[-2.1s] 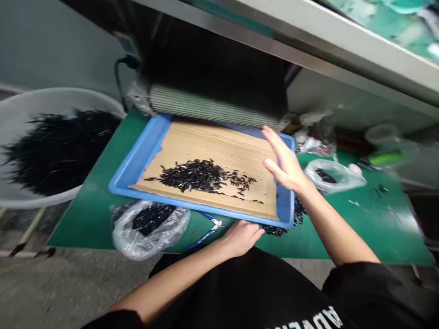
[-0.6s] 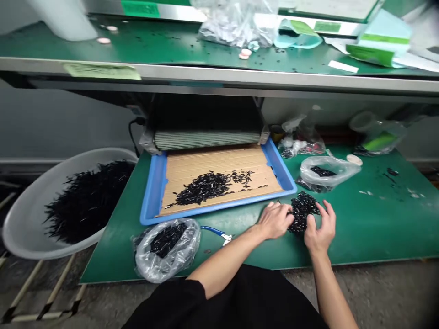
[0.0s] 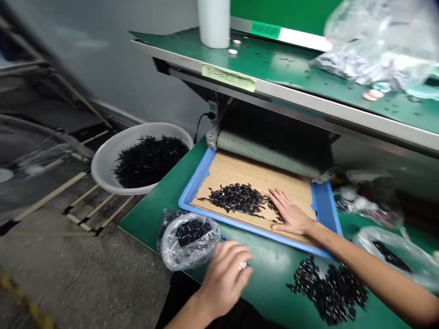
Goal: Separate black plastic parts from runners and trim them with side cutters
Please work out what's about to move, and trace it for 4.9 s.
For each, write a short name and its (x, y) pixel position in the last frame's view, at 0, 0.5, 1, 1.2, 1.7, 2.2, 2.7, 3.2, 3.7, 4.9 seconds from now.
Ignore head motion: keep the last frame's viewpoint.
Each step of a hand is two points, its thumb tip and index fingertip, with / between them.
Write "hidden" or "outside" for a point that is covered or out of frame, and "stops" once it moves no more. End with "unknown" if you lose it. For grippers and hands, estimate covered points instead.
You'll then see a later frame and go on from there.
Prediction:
clear plastic bag of black parts: (190, 239) (190, 243) (183, 242) (185, 242) (176, 253) (176, 244) (178, 242) (179, 239) (178, 240) (176, 242)
bunch of thin black plastic pieces: (238, 198) (217, 199) (223, 198) (215, 199) (224, 196) stops
left hand: (248, 270)/(253, 262) (169, 243)/(168, 247) (166, 238)/(167, 238) (167, 240)/(169, 239) (160, 249)/(163, 246) (161, 246)/(164, 243) (159, 244)/(161, 244) (162, 235)/(162, 237) (162, 235)/(161, 237) (159, 240)/(160, 242)
right hand: (272, 228)/(269, 195) (224, 214)/(219, 204) (229, 199)/(231, 196) (206, 215)/(209, 212) (162, 251)/(162, 242) (165, 244)/(171, 243) (254, 172)/(249, 166) (269, 162)/(263, 163) (250, 160)/(251, 161) (246, 155)/(242, 155)

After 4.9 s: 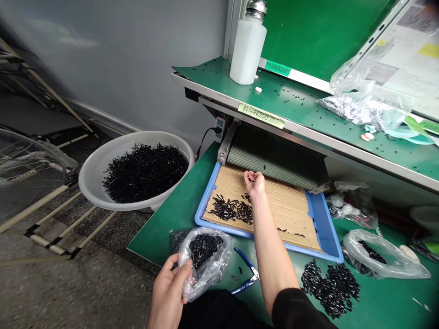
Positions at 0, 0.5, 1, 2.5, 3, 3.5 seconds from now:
clear plastic bag of black parts: (204, 259) (208, 255) (205, 249) (206, 250) (208, 250) (211, 250)
bunch of thin black plastic pieces: (233, 209) (233, 209) (233, 209) (224, 209) (226, 205) (236, 202)
left hand: (194, 259)/(188, 260) (196, 257)/(188, 258) (197, 252)/(189, 249) (192, 246)/(189, 257) unknown
right hand: (255, 169)/(251, 169) (276, 205)/(274, 212) (361, 285)/(349, 272) (233, 227)/(222, 204) (222, 218)/(220, 213) (233, 199)/(234, 203)

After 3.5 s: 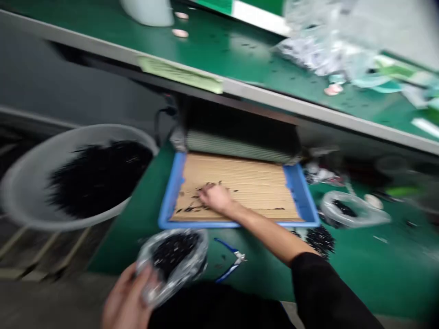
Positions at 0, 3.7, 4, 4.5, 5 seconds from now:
clear plastic bag of black parts: (175, 260) (161, 268) (167, 271) stops
bunch of thin black plastic pieces: (204, 196) (213, 202) (213, 202) (212, 206) (189, 212)
left hand: (152, 271)/(147, 268) (125, 272)/(125, 267) (153, 226)/(153, 218) (220, 156)/(223, 143) (121, 198)/(111, 189)
right hand: (200, 193)/(205, 196) (291, 205)/(290, 203) (264, 206)/(265, 209) (238, 211)/(236, 185) (201, 219)/(189, 207)

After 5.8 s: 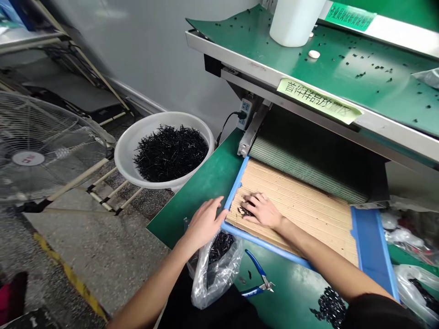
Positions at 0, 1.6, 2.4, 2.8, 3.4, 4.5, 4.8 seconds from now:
bunch of thin black plastic pieces: (246, 210) (212, 250) hidden hidden hidden hidden hidden
right hand: (244, 220)/(241, 205) (196, 241)/(199, 240) (278, 232)/(278, 208) (246, 195)/(254, 172) (246, 217)/(234, 209) (270, 205)/(270, 206) (264, 199)/(267, 211)

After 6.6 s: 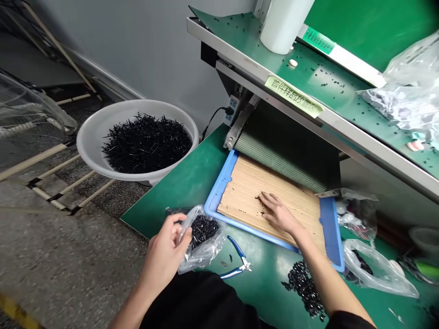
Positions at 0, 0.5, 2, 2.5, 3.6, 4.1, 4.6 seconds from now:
blue tray with cardboard liner: (273, 203) (273, 203) (273, 203) (273, 203) (252, 186) (258, 183) (258, 183)
clear plastic bag of black parts: (201, 238) (204, 236) (202, 240) (196, 244) (193, 228) (216, 235) (216, 235)
blue-handled side cutters: (240, 263) (240, 263) (240, 263) (240, 263) (240, 263) (248, 258) (278, 265)
left hand: (192, 230)/(187, 223) (195, 227)/(188, 220) (181, 247)/(179, 238) (180, 232)/(179, 237) (177, 219)/(176, 219) (253, 272)/(259, 244) unknown
right hand: (265, 213)/(260, 196) (259, 201)/(254, 203) (261, 213)/(261, 212) (222, 241)/(221, 250) (241, 215)/(239, 206) (295, 290)/(290, 280) outside

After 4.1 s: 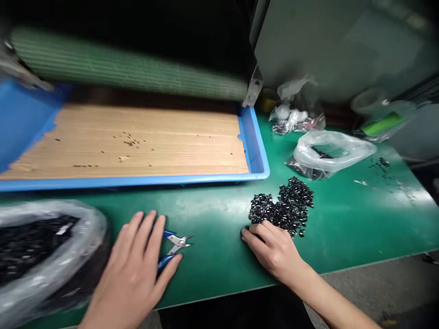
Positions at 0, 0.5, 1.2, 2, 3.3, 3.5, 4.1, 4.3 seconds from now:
blue-handled side cutters: (171, 247) (226, 223) (279, 201) (285, 200) (295, 211) stops
right hand: (253, 239)/(245, 232) (321, 251)/(309, 250) (292, 198)/(289, 200) unknown

